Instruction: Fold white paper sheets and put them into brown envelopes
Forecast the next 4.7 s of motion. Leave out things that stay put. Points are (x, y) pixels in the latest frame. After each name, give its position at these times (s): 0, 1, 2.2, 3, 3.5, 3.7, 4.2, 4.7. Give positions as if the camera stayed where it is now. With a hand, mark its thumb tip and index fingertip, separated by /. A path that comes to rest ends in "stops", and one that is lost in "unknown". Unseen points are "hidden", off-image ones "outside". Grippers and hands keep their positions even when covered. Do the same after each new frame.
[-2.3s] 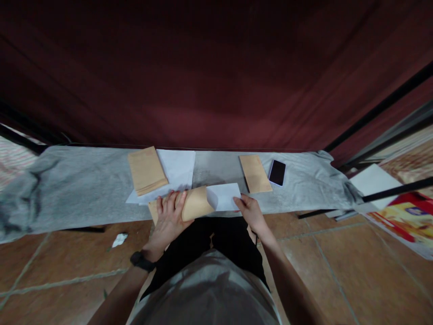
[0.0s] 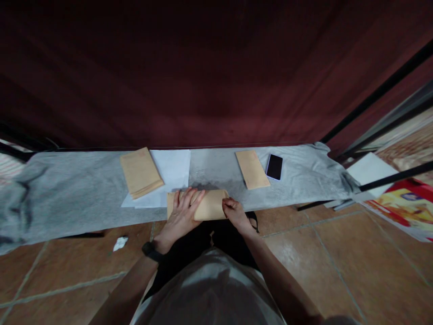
brown envelope: (198, 205) (203, 191) (211, 181) stops
left hand: (199, 216)/(203, 192) (199, 204)/(205, 184) (211, 193)/(202, 181) (216, 170)/(213, 161) (217, 192)/(220, 181) (217, 202)/(220, 190) (213, 208)/(222, 198) (212, 210)/(219, 202)
right hand: (222, 205)/(221, 213) (226, 201)/(224, 198) unknown

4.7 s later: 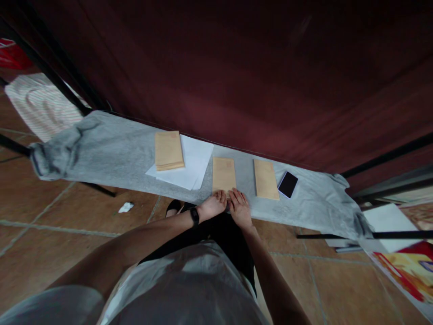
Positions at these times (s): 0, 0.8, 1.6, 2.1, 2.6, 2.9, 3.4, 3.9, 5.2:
left hand: (220, 203)/(228, 198) (218, 201)/(223, 199) (226, 183)/(228, 175) (232, 171)/(233, 163) (230, 183)/(235, 176) (227, 185)/(232, 179) (222, 197)/(226, 189) (215, 198)/(223, 194) (217, 197)/(222, 194)
right hand: (230, 202)/(229, 192) (230, 201)/(224, 197) (227, 200)/(222, 192) (227, 200)/(223, 190) (227, 200)/(223, 191) (227, 200)/(222, 192) (228, 200)/(222, 193) (228, 197)/(223, 193) (226, 188)/(221, 182)

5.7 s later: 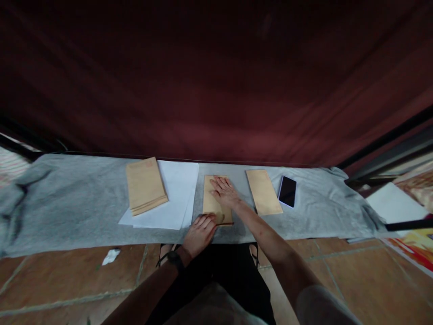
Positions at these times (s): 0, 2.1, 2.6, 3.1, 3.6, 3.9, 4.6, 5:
left hand: (215, 228)/(218, 223) (215, 229)/(219, 224) (216, 229)/(219, 225) (217, 228)/(220, 225) (224, 203)/(224, 192) (229, 190)/(227, 179) (217, 222)/(222, 213) (213, 228)/(217, 222)

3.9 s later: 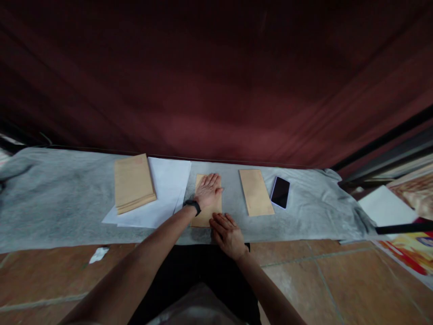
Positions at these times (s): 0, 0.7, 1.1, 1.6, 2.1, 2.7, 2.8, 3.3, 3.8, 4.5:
left hand: (221, 190)/(220, 178) (206, 223)/(212, 214) (202, 229)/(207, 223) (203, 238)/(207, 224) (205, 246)/(208, 225) (202, 247)/(205, 226) (201, 247)/(205, 226) (200, 245)/(201, 227) (198, 225)/(197, 214) (204, 221)/(206, 212)
right hand: (215, 232)/(209, 221) (215, 228)/(210, 223) (215, 226)/(211, 222) (209, 244)/(205, 229) (211, 245)/(207, 228) (214, 245)/(214, 227) (213, 245)/(214, 227) (210, 243)/(210, 226) (210, 241)/(212, 224) (225, 223)/(220, 218)

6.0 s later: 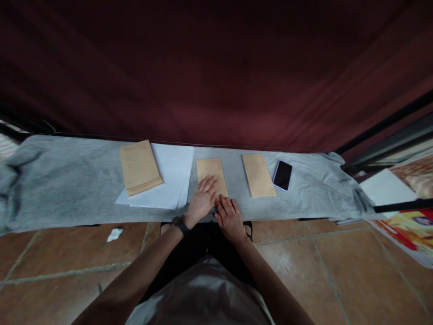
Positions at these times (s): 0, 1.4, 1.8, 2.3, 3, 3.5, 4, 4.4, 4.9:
brown envelope: (212, 180) (211, 180) (210, 180) (210, 181) (210, 180) (209, 180) (212, 180) (246, 168) (256, 176)
left hand: (215, 193)/(219, 182) (222, 206)/(226, 194) (221, 222)/(222, 203) (221, 229)/(220, 207) (220, 228)/(222, 206) (220, 225)/(221, 206) (215, 221)/(219, 207) (213, 220)/(216, 205) (213, 220)/(217, 209)
right hand: (216, 215)/(216, 201) (226, 214)/(218, 206) (227, 215)/(219, 207) (218, 209)/(213, 198) (209, 178)/(209, 168) (219, 185)/(219, 176) (226, 197)/(225, 197) (262, 186)/(262, 186) (273, 192)/(275, 191)

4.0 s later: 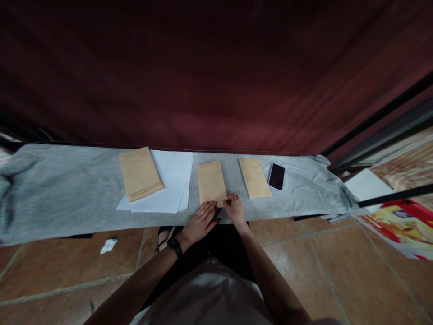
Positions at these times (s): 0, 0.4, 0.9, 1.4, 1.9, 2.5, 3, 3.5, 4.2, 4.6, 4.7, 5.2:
brown envelope: (212, 183) (243, 170) (253, 178) stops
white paper sheet: (169, 179) (169, 179) (169, 179) (169, 179) (169, 179) (169, 179) (169, 179) (169, 178) (169, 177) (168, 177) (172, 178) (209, 189)
left hand: (216, 222)/(219, 208) (214, 221)/(217, 207) (214, 221)/(217, 210) (215, 225)/(218, 212) (216, 225)/(218, 213) (187, 202)/(176, 193) (179, 206)/(176, 196) (177, 206)/(174, 201) (171, 204)/(172, 202) (173, 201)/(173, 200) (185, 202)/(187, 201) (229, 218)/(230, 215)
right hand: (225, 199)/(224, 199) (259, 186)/(258, 187) (269, 192)/(270, 191) (250, 201)/(254, 190) (250, 199)/(252, 188) (230, 204)/(228, 195) (232, 205)/(228, 195) (232, 205)/(228, 196) (232, 205)/(228, 196) (232, 206)/(228, 196) (232, 205)/(228, 196) (229, 197)/(227, 196)

